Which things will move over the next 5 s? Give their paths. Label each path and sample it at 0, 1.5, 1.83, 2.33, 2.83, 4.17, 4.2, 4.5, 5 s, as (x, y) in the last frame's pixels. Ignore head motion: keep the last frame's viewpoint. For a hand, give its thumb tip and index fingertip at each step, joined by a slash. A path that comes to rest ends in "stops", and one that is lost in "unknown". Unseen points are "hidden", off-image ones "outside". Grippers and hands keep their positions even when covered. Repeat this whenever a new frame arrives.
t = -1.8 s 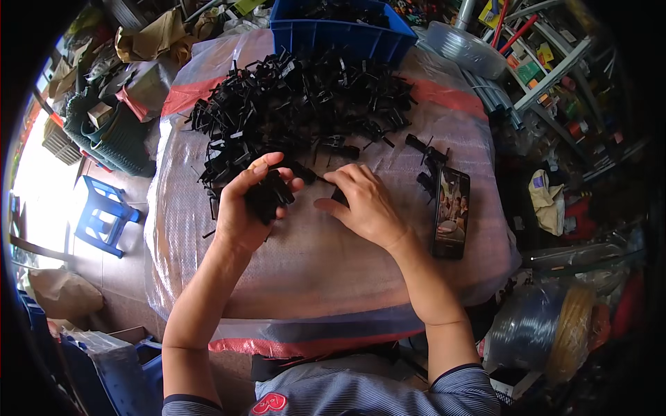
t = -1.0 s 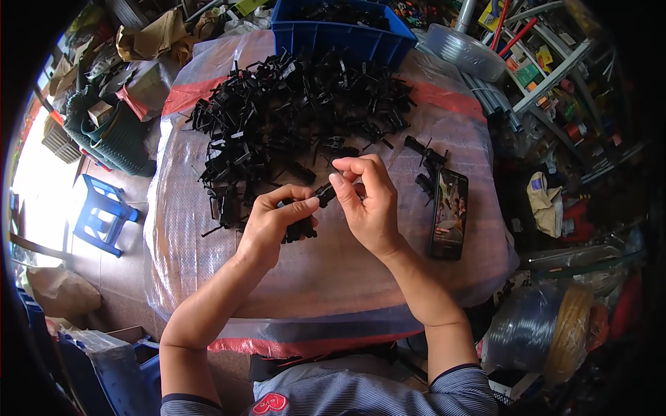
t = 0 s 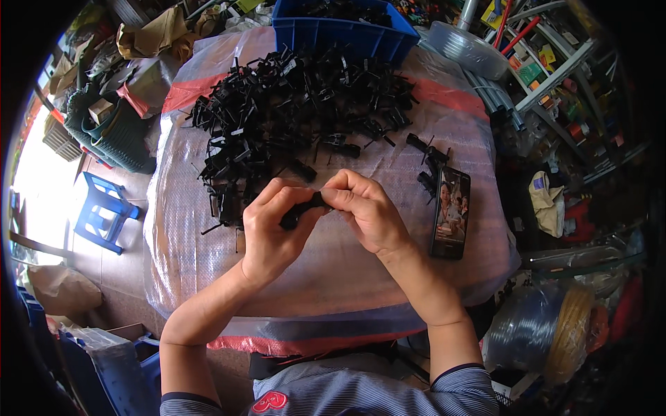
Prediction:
bunch of black plastic parts: (290, 218) (266, 168) (326, 8) hidden hidden hidden hidden hidden hidden
black plastic part: hidden hidden hidden (382, 131) (326, 196) (329, 208) (328, 208) (322, 202) (296, 188)
left hand: (318, 210)/(311, 196) (284, 134)/(273, 138) outside (315, 123)/(323, 116) (336, 211)/(318, 199) (315, 196)/(315, 204) (317, 199)/(318, 206) (316, 198)/(312, 199) (296, 195)/(296, 177)
right hand: (329, 191)/(327, 195) (341, 154)/(322, 139) (342, 188)/(337, 173) (380, 148)/(383, 141) (334, 187)/(337, 158) (323, 213)/(321, 187) (324, 211)/(323, 188) (320, 205)/(316, 182) (346, 204)/(342, 190)

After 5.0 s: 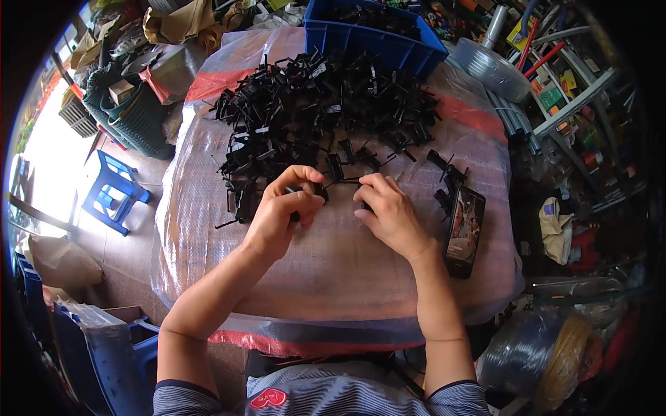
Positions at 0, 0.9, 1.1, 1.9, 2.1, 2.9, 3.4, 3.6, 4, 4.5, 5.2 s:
black plastic part: (317, 192) (318, 216) (315, 215) (301, 214) (305, 218) (301, 201) (292, 192) hidden hidden hidden hidden
black plastic part: (366, 200) (337, 208) (343, 211) (335, 204) (334, 204) (339, 212) (335, 191) (284, 176) hidden hidden hidden
black plastic part: (334, 166) (334, 166) (334, 166) (334, 166) (334, 166) (334, 166) (325, 187) (322, 195) (353, 182) (348, 204) (360, 207)
left hand: (317, 199)/(318, 181) (343, 222)/(328, 204) (347, 225)/(337, 201) (338, 217)/(332, 201) (339, 217)/(334, 200) (334, 198)/(328, 206) (323, 189)/(311, 190) (282, 159)/(278, 154) (334, 189)/(343, 201) (334, 200)/(340, 194) (349, 212)/(345, 205)
right hand: (363, 212)/(361, 199) (341, 210)/(342, 187) (351, 202)/(357, 174) (347, 205)/(347, 199) (352, 203)/(348, 205) (339, 215)/(338, 185) (330, 200)/(331, 170) (320, 203)/(321, 181) (362, 195)/(361, 163) (468, 245)/(467, 237) (379, 193)/(381, 173)

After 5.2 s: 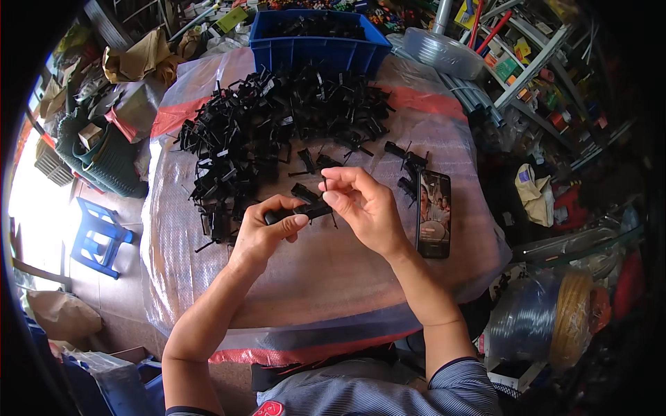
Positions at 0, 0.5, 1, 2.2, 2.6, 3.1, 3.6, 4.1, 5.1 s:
black plastic part: (315, 209) (311, 207) (305, 206) (284, 202) (298, 216) (301, 225) (303, 224) (301, 218) hidden
left hand: (307, 216)/(303, 210) (302, 217)/(298, 210) (300, 216)/(296, 208) (275, 195)/(276, 200) (301, 217)/(297, 219) (298, 213)/(295, 221) (299, 213)/(297, 223) (306, 220)/(298, 222) (251, 199)/(267, 197)
right hand: (330, 192)/(329, 174) (447, 221)/(441, 228) (317, 190)/(317, 174) (305, 240)/(298, 202) (307, 227)/(299, 203) (305, 235)/(300, 201) (305, 234)/(300, 203) (309, 231)/(301, 205) (458, 228)/(462, 211)

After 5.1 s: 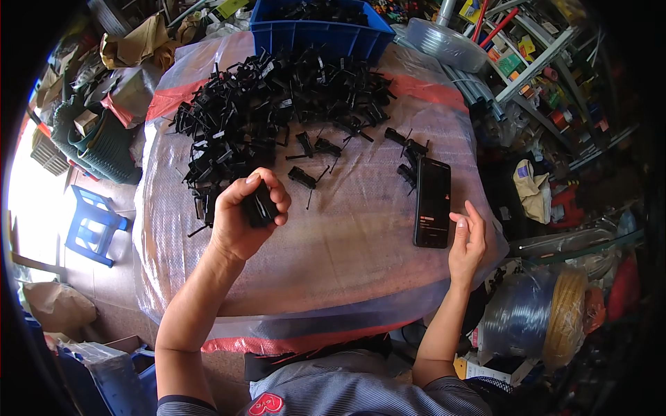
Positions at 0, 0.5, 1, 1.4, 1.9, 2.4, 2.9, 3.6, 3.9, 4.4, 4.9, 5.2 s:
black plastic part: (303, 178) (303, 178) (303, 178) (303, 178) (303, 178) (303, 178) (296, 197) (309, 198) (314, 198) (304, 204) (291, 192) (310, 206)
left hand: (252, 179)/(269, 178) (269, 188)/(272, 180) (271, 187)/(275, 179) (269, 186)/(275, 179) (267, 184)/(273, 177) (271, 186)/(273, 179) (292, 194)/(291, 179) (303, 199)/(296, 194) (305, 203)/(299, 197) (302, 212)/(297, 198) (278, 179)/(279, 188) (305, 201)/(301, 203)
right hand: (462, 220)/(466, 204) (451, 222)/(454, 204) (454, 217)/(456, 198) (454, 216)/(455, 196) (453, 215)/(456, 195) (353, 206)/(344, 189) (314, 200)/(312, 194) (321, 186)/(319, 171) (329, 180)/(324, 171) (313, 195)/(308, 194) (298, 229)/(296, 179) (306, 210)/(301, 184)

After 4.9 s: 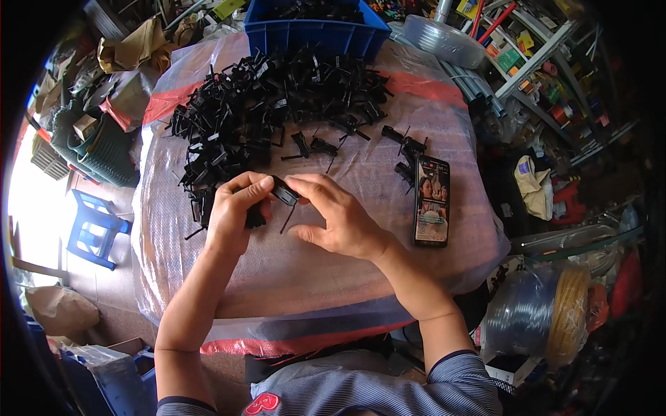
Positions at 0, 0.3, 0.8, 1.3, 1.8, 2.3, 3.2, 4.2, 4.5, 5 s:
black smartphone: (432, 201) (432, 201) (432, 201) (432, 201) (432, 201) (432, 201) (418, 188) (414, 182) stops
black plastic part: (284, 192) (303, 206) (295, 203) hidden hidden hidden hidden hidden hidden hidden
black plastic part: (301, 145) (301, 145) (301, 145) (305, 156) (304, 196) (299, 196) (303, 198) (293, 197) (297, 204) (287, 187)
left hand: (272, 180)/(274, 189) (299, 201)/(296, 203) (294, 199)/(287, 202) (257, 180)/(266, 163) (291, 197)/(292, 201) (283, 195)/(288, 196) (286, 198)/(289, 201) (293, 210)/(288, 194) (296, 214)/(294, 197) (278, 192)/(277, 189)
right hand: (292, 230)/(289, 180) (301, 210)/(295, 184) (302, 204)/(292, 186) (308, 171)/(309, 164) (429, 224)/(432, 211) (449, 241)/(449, 233) (393, 225)/(443, 185) (306, 191)/(300, 193) (308, 197)/(310, 200) (298, 216)/(294, 183)

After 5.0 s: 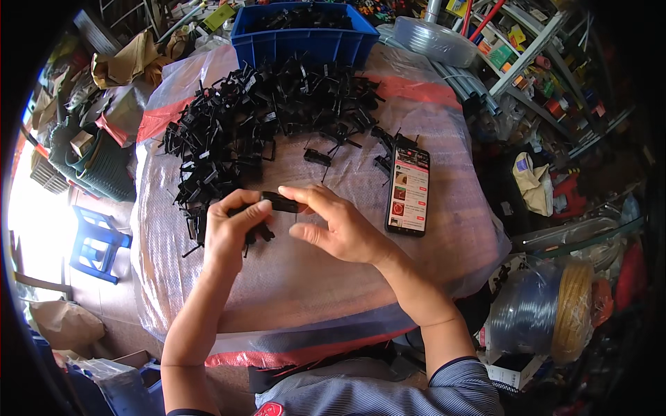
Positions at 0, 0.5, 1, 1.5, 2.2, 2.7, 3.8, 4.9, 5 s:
black plastic part: (280, 203) (287, 216) (255, 186) hidden hidden hidden hidden hidden hidden
black plastic part: (317, 157) (317, 157) hidden hidden (284, 200) (291, 214) (275, 216) (250, 221) (248, 220)
black plastic part: hidden hidden hidden (292, 168) (292, 168) (292, 168) (292, 168) (292, 225) (289, 217)
left hand: (272, 207)/(270, 204) (288, 220)/(286, 220) (239, 186)/(233, 192) outside/(245, 6) (280, 205)/(282, 178) (281, 221)/(278, 208) (275, 214)/(277, 225) (283, 223)/(281, 206) (275, 215)/(270, 210)
right hand: (292, 231)/(287, 199) (293, 229)/(290, 205) (280, 184)/(281, 142) (297, 219)/(294, 203) (289, 187)/(292, 183) (301, 202)/(298, 190) (282, 227)/(278, 199) (285, 204)/(292, 209) (292, 193)/(288, 206)

